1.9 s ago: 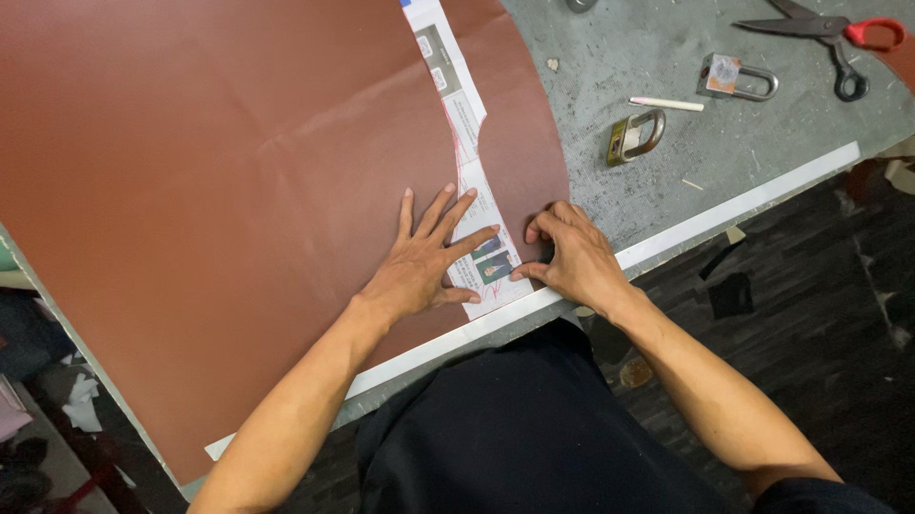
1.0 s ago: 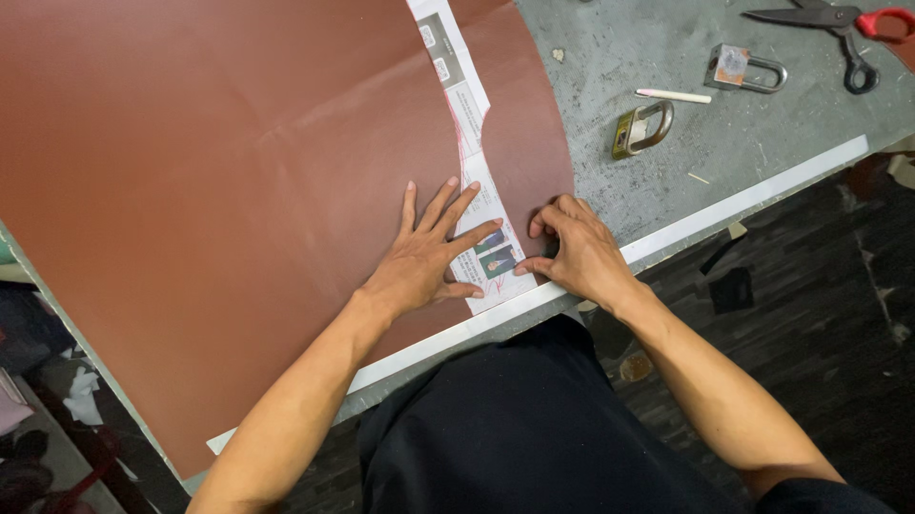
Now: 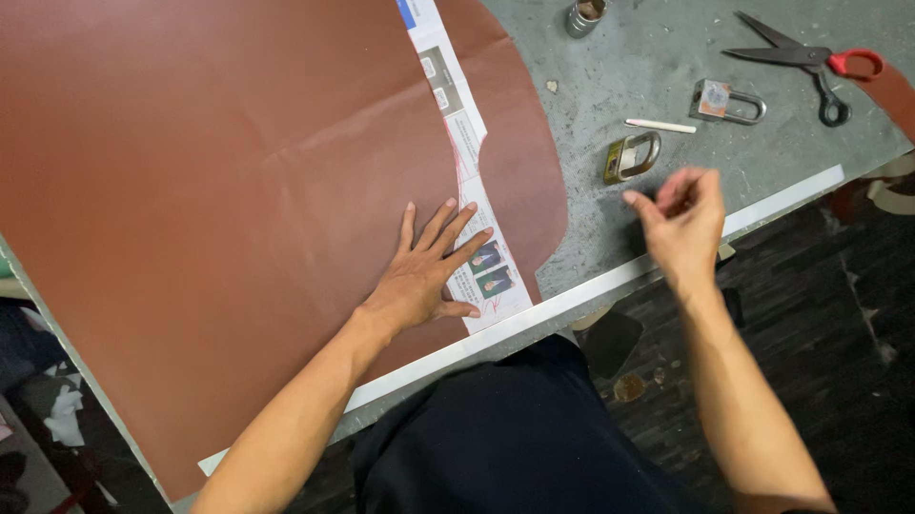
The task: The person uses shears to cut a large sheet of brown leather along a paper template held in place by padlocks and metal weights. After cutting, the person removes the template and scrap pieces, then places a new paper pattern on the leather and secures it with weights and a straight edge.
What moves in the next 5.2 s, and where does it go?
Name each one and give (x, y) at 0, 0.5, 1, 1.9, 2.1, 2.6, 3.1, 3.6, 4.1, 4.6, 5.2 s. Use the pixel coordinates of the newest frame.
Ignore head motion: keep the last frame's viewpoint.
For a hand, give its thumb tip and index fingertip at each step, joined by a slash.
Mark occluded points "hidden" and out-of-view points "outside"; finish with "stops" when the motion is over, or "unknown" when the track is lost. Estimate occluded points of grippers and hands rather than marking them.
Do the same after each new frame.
brass padlock: (631, 157) (615, 170) (488, 276) (484, 270) stops
silver padlock: (726, 103) (726, 103) (726, 103) (726, 103) (726, 103) (726, 103) (714, 107) (718, 81) outside outside outside
large metal socket: (585, 16) (585, 16) (585, 16) (586, 14) (582, 17) (455, 97) stops
left hand: (475, 326)/(491, 235) (473, 325)/(484, 223) (472, 324)/(475, 211) (453, 149)/(453, 101) (454, 148)/(452, 90) (426, 131)/(440, 76) (407, 23)/outside outside outside outside outside
right hand: (625, 191)/(667, 178) (584, 189)/(602, 157) (479, 305)/(480, 254) (570, 42)/outside (558, 37)/outside (484, 130)/(480, 64) (727, 138)/(721, 80) (695, 114)/(714, 57) outside outside outside

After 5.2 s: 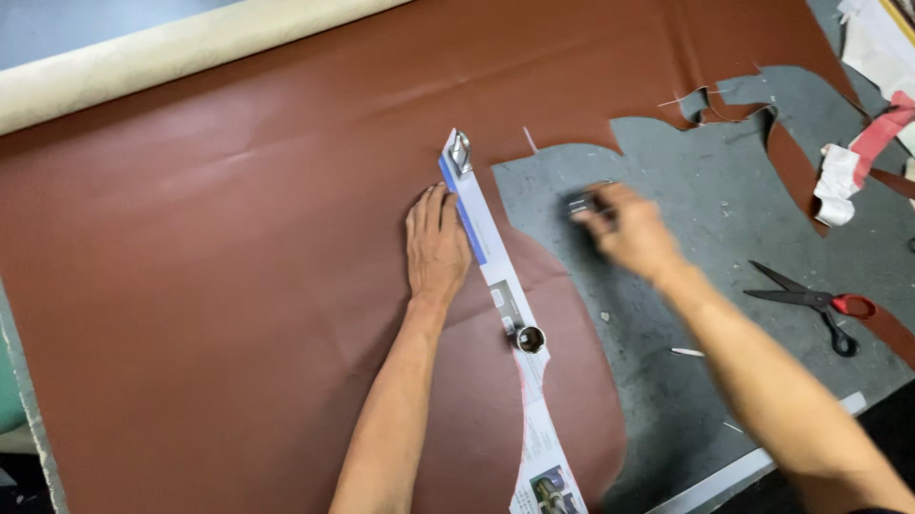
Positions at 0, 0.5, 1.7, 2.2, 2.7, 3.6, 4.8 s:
small metal socket: (580, 204) (489, 254) stops
long metal straight edge: (722, 481) (722, 481) outside (561, 271) (516, 283) stops
white marking pencil: (686, 351) (686, 351) (732, 513) (771, 503) (633, 495) outside outside
left hand: (455, 221)/(451, 195) (431, 251)/(427, 228) outside (446, 438)/(447, 413) (406, 163)/(414, 147) (427, 139)/(452, 105) (429, 139)/(453, 105)
right hand: (578, 215)/(589, 190) (595, 279)/(596, 251) (713, 513)/(720, 505) (707, 482)/(726, 453) (596, 473)/(616, 448) (609, 512)/(621, 486) (608, 512)/(618, 486)

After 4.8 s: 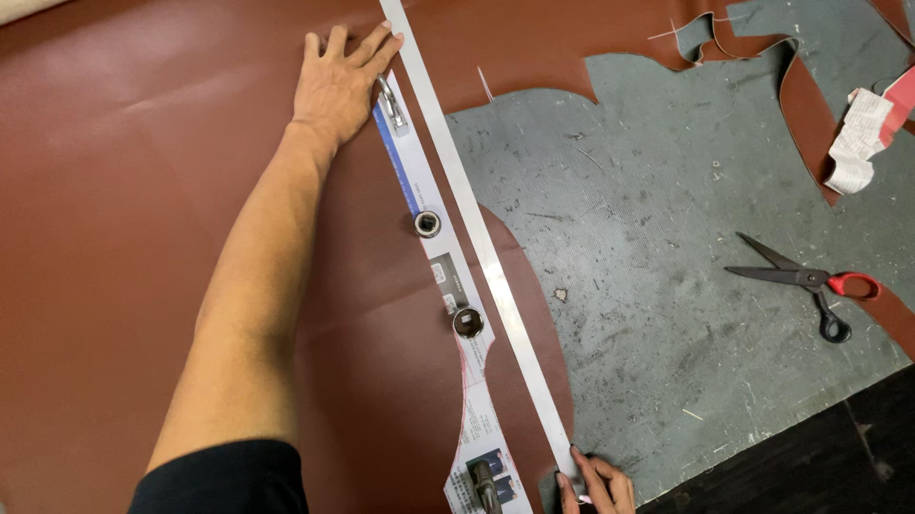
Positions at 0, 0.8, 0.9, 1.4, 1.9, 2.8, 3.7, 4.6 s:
long metal straight edge: (483, 250) (485, 251) (485, 249) (487, 234) (515, 287) (501, 241) (494, 269) (481, 319)
white marking pencil: (585, 500) (589, 490) (603, 479) (521, 242) (447, 166) (408, 49) (653, 483) outside
left hand: (372, 80)/(397, 36) (373, 80)/(396, 38) (367, 78)/(397, 36) (417, 59)/(400, 38) (416, 61)/(405, 25) (416, 10)/outside (365, 34)/(352, 10) outside/(460, 477)
right hand: (564, 477)/(577, 453) (570, 483)/(581, 459) (580, 477)/(589, 438) (547, 265)/(540, 241) (468, 204)/(457, 172) (416, 80)/(418, 68) (604, 508)/(620, 490) outside

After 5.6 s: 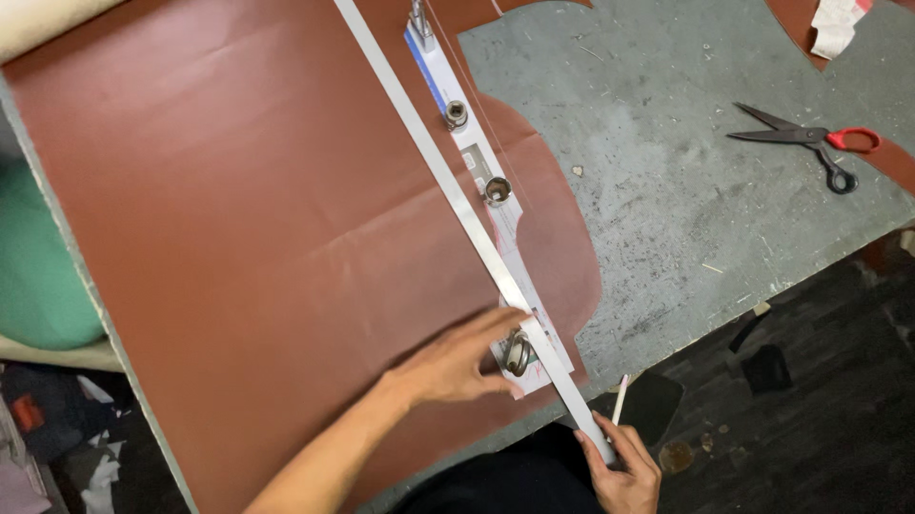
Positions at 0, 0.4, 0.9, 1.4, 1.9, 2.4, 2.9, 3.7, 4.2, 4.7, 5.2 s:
long metal straight edge: (466, 214) (468, 213) (471, 215) (471, 216) (472, 216) (473, 214) (471, 209) (474, 220) (446, 170) (423, 151) (453, 190)
white marking pencil: (619, 401) (617, 404) (613, 407) (611, 409) (611, 410) (613, 410) (618, 405) (499, 206) (462, 157) (410, 32) (492, 207)
left hand: (510, 387)/(523, 312) (465, 220)/(429, 145) (471, 217)/(431, 135) (472, 220)/(432, 137) (472, 220)/(431, 137) (472, 221)/(432, 138) (472, 218)/(431, 136) (474, 219)/(431, 136) (477, 220)/(434, 135) stops
right hand: (581, 435)/(597, 412) (575, 438)/(592, 416) (574, 442)/(591, 418) (574, 446)/(589, 420) (574, 448)/(588, 421) (576, 450)/(589, 422) (582, 450)/(594, 418) (520, 242)/(518, 212) (469, 172)/(464, 153) (410, 37)/(420, 49) (505, 207)/(494, 198)

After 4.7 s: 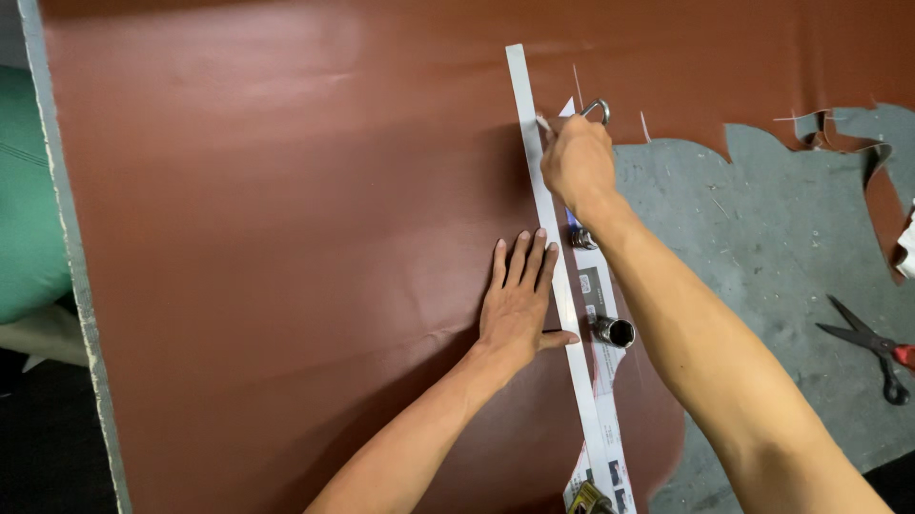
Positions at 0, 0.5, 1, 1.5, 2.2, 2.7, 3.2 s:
long metal straight edge: (560, 283) (577, 339) (588, 386) (573, 328) (873, 282) (857, 387) (857, 387)
white marking pencil: (543, 123) (589, 343) outside outside (826, 443) (790, 378) (790, 378)
shears with red and black handles: (882, 347) (882, 347) (882, 347) (882, 347) (882, 347) (880, 343) (864, 373)
left hand: (574, 346)/(549, 243) (567, 339)/(545, 241) (556, 332)/(538, 235) (503, 371)/(473, 321) (500, 444)/(491, 413) (557, 505)/(551, 473) outside/(528, 506)
right hand: (551, 136)/(553, 148) (619, 360)/(603, 340) outside outside (802, 478)/(808, 455) (877, 378)/(894, 355) (878, 408)/(892, 366)

